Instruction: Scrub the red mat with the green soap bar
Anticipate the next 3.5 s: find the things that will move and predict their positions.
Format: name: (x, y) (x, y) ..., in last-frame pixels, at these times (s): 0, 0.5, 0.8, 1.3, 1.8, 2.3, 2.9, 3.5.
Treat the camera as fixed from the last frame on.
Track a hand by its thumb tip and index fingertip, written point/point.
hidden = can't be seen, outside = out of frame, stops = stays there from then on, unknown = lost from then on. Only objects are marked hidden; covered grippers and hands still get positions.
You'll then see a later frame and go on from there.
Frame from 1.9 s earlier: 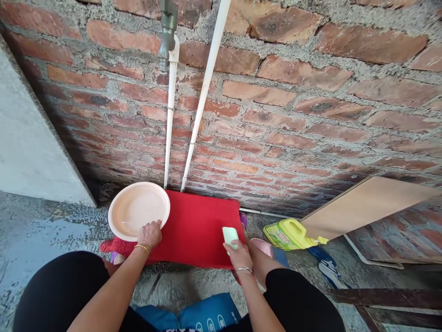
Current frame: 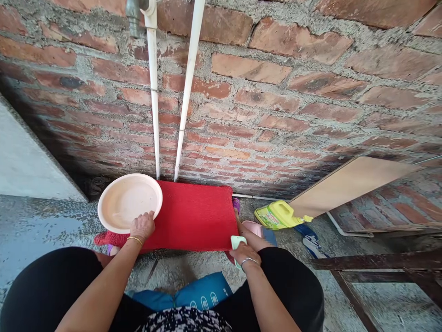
green soap bar: (238, 245) (224, 231) (220, 230) (157, 239) (173, 224) (193, 223) (172, 230) (182, 214)
right hand: (231, 249)/(238, 246) (221, 236)/(226, 231) (216, 232)/(221, 230) (159, 252)/(160, 241) (168, 228)/(174, 225) (189, 227)/(195, 222) (169, 240)/(172, 231) (176, 216)/(182, 214)

